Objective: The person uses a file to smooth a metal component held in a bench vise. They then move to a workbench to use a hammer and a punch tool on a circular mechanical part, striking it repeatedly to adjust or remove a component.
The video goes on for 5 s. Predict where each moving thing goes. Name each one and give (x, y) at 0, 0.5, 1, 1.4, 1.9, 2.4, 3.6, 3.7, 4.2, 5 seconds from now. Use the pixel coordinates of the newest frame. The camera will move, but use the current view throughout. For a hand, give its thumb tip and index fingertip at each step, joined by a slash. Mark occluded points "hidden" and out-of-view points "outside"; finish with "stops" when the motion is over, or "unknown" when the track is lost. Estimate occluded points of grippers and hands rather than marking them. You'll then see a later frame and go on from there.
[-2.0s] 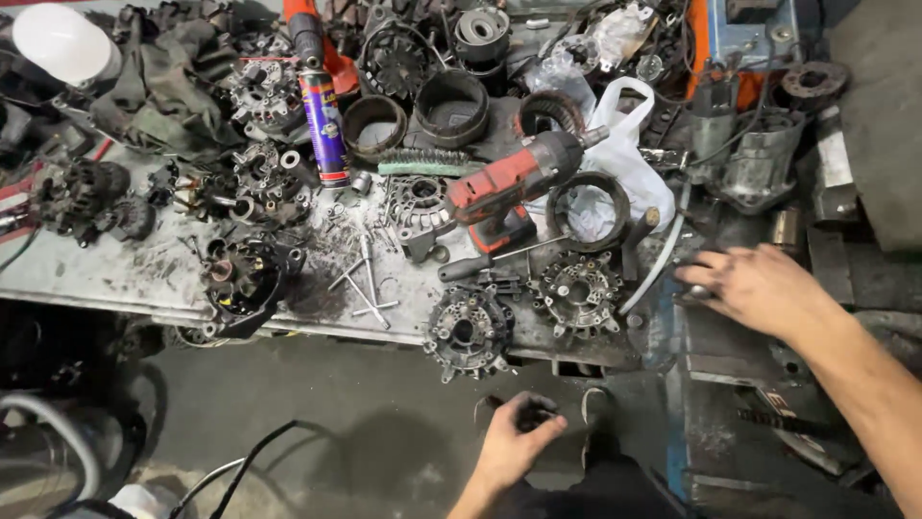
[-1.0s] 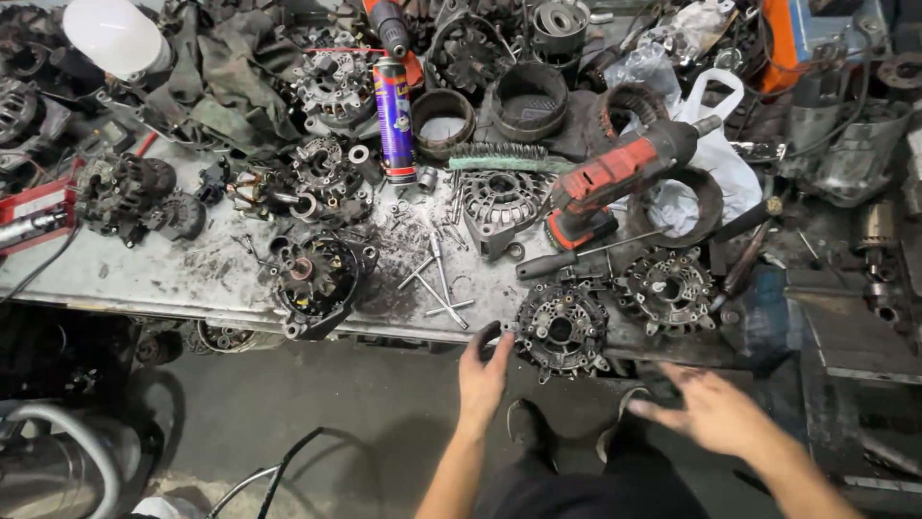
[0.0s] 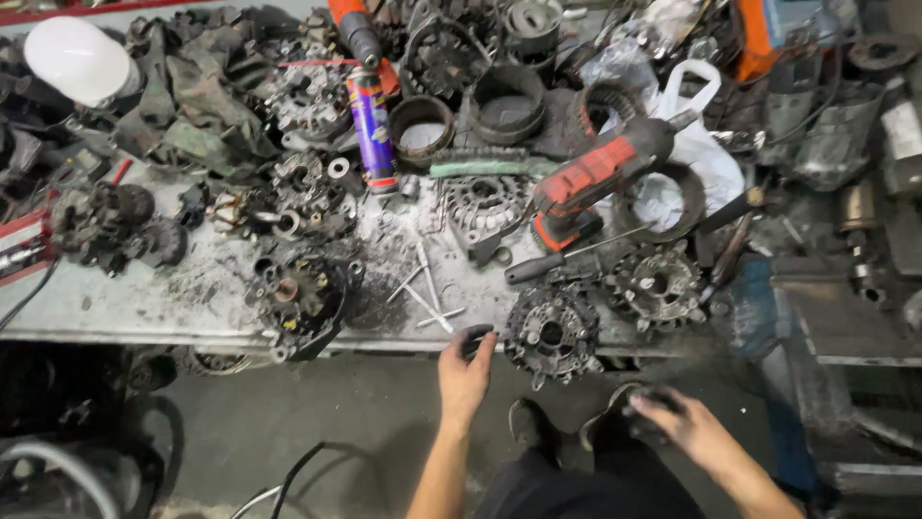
hammer with dark handle: (717, 219) (717, 219) (717, 219) (717, 219) (717, 219) (714, 231) (761, 269) (754, 305) (624, 329) (637, 378)
dark metal punch: hidden hidden hidden (873, 252) (507, 354) (396, 351) (503, 295) (505, 291) (527, 309) (532, 314)
left hand: (490, 338)/(489, 329) (535, 286)/(517, 266) (518, 338)/(506, 321) (672, 410)/(659, 375) (516, 370)/(527, 319) (374, 334)/(392, 333) (502, 282)/(514, 300) (513, 295)/(523, 304) (539, 331)/(535, 327) (539, 338)/(551, 327)
right hand: (639, 402)/(631, 407) (795, 347)/(839, 328) (819, 261)/(828, 258) (895, 308)/(909, 298) (605, 287)/(620, 262) (666, 275)/(677, 256) (780, 315)/(798, 286) (757, 333)/(767, 309) (615, 362)/(637, 359) (625, 396)/(619, 390)

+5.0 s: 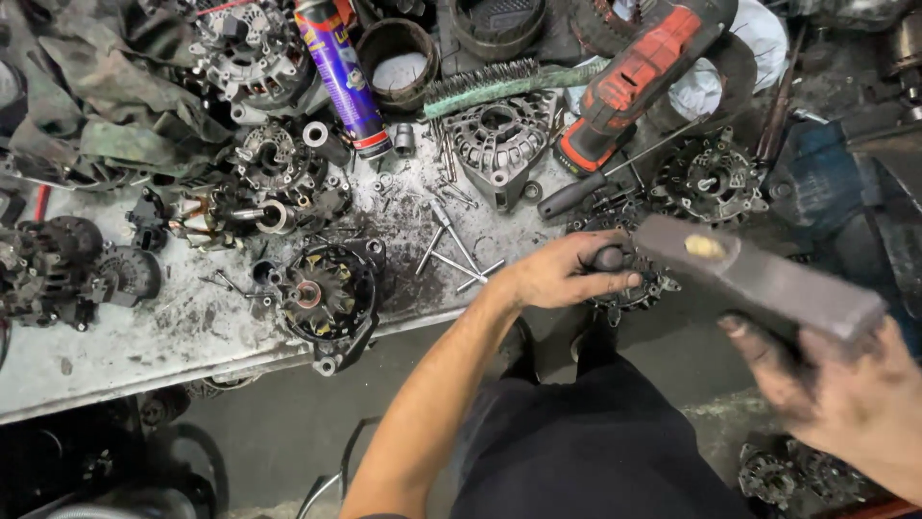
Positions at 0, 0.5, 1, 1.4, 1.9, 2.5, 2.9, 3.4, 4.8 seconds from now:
hammer with dark handle: (771, 306) (716, 287) (731, 297) (746, 268) (757, 120) (761, 76) stops
dark metal punch: (609, 258) (605, 268) (612, 259) (617, 256) (593, 252) (515, 280) (555, 277) hidden hidden
left hand: (629, 286)/(633, 267) (629, 291)/(649, 265) (633, 288)/(635, 277) (638, 279)/(625, 272) (633, 278)/(618, 258) (544, 284)/(530, 262) (574, 278)/(565, 269) (624, 352)/(559, 255) (623, 323)/(571, 254)
right hand: (751, 329)/(742, 323) (747, 336)/(724, 302) (768, 373)/(742, 306) (752, 305)/(772, 281) (761, 148)/(802, 156) (609, 272)/(627, 271) (644, 243)/(678, 274) (629, 263)/(671, 296) (645, 255)/(652, 257)

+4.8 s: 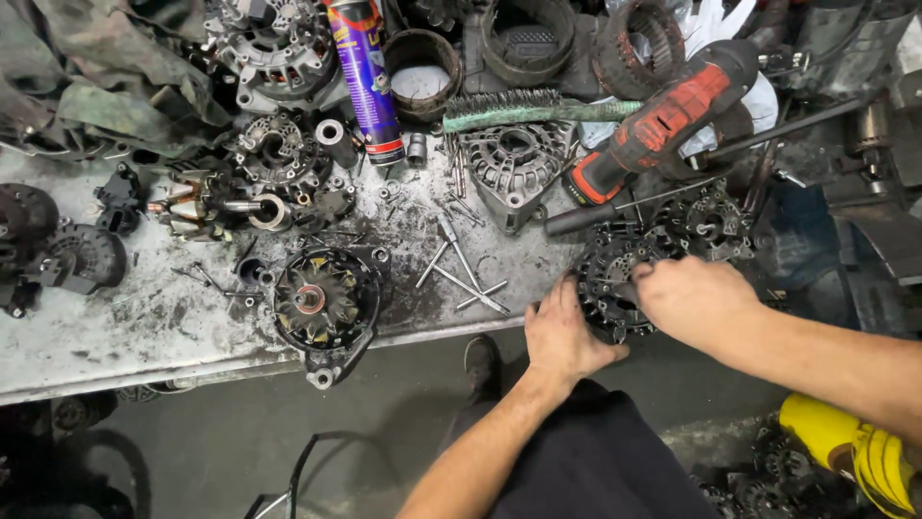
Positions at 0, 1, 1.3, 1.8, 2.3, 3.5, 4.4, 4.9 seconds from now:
left hand: (621, 352)/(574, 280) (605, 335)/(575, 277) (623, 347)/(573, 276) (622, 345)/(573, 275) (616, 326)/(569, 272) (618, 346)/(573, 275) (621, 340)/(569, 265) (616, 335)/(571, 267)
right hand: (649, 287)/(655, 290) (623, 320)/(630, 305) (596, 209)/(613, 204) (558, 178)/(566, 181) (631, 345)/(637, 312) (551, 204)/(561, 202) (658, 232)/(682, 223) (611, 311)/(608, 288)

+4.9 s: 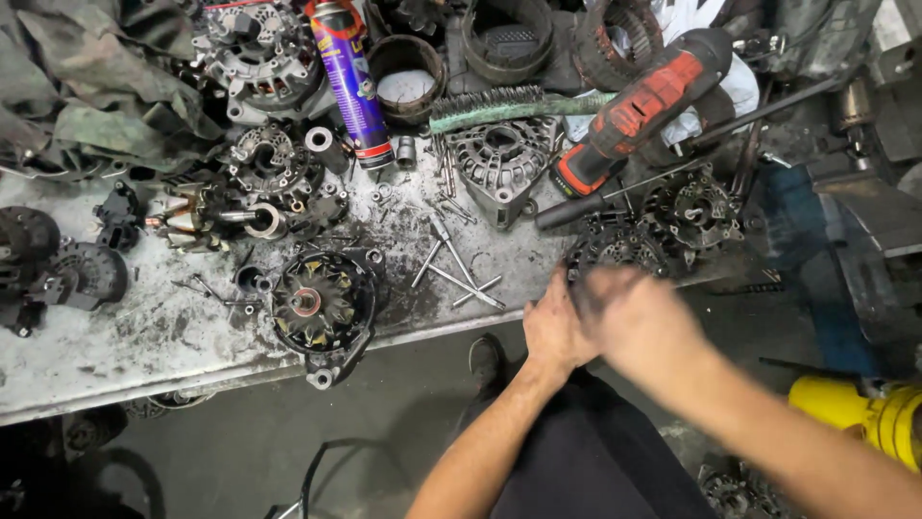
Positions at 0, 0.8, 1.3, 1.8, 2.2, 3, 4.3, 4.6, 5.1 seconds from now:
dark metal punch: hidden (555, 303) (526, 297) (530, 284) stops
left hand: (609, 328)/(561, 263) (593, 318)/(559, 276) (532, 309)/(526, 289) (532, 295)/(538, 270) stops
right hand: (601, 304)/(596, 282) (583, 301)/(605, 269) (634, 352)/(635, 334) (664, 332)/(692, 303) (657, 331)/(682, 301) (645, 338)/(671, 307) (652, 359)/(657, 336) (658, 369)/(648, 346) (656, 366)/(667, 346)

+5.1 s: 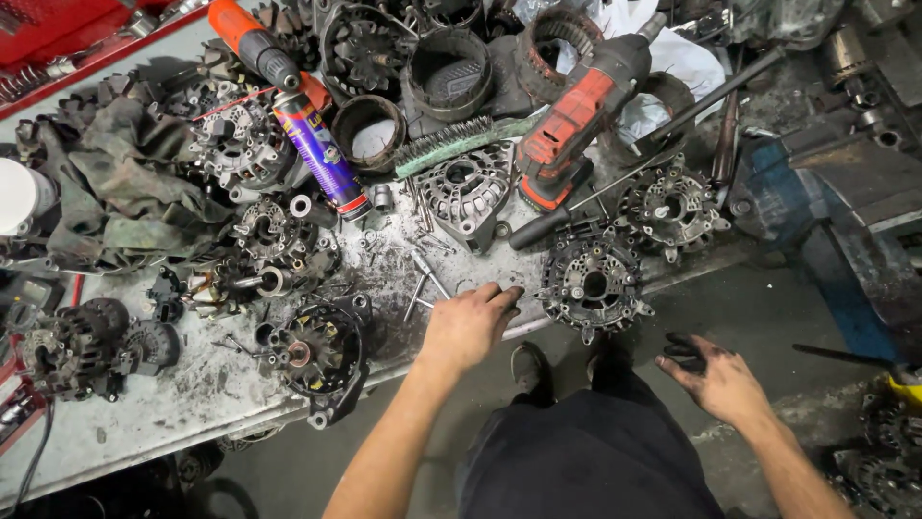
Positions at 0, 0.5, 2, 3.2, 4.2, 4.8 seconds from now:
round alternator housing with dark stator: (592, 283) (592, 283) (592, 283) (592, 283) (573, 276) (594, 281)
dark metal punch: (510, 298) (509, 299) (473, 259) (385, 276) stops
left hand: (508, 312)/(511, 290) (512, 308)/(512, 287) (482, 302)/(473, 255) (532, 320)/(532, 321) (531, 292)/(528, 296) (538, 281)/(536, 285)
right hand: (663, 366)/(677, 344) (655, 376)/(669, 364) (668, 393)/(667, 375) (679, 352)/(671, 338) (620, 279)/(603, 267) (634, 275)/(618, 278)

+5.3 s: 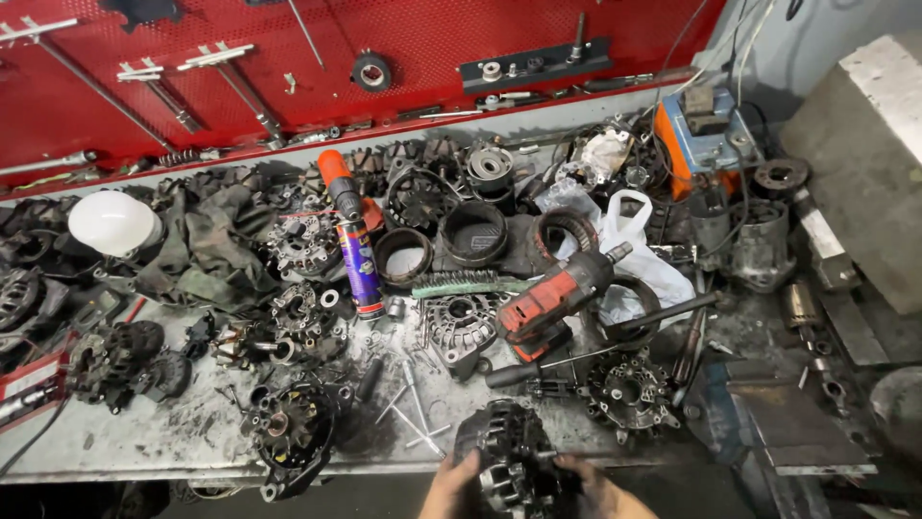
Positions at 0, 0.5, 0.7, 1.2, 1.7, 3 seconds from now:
hammer with dark handle: (655, 316) (647, 320) (644, 325) (755, 355) (678, 418) (531, 481)
round alternator housing with dark stator: (507, 458) (432, 465) (413, 471) (411, 470) (411, 457) (407, 424)
left hand: (478, 461)/(487, 431) (422, 464)/(425, 458) (407, 467)/(407, 459) (403, 459)/(400, 464) (370, 429)/(399, 417) (349, 407)/(378, 392)
right hand: (580, 491)/(552, 493) (653, 316)/(657, 303) (668, 310)/(672, 316) (780, 386)/(784, 353) (678, 455)/(712, 456) (565, 495)/(576, 473)

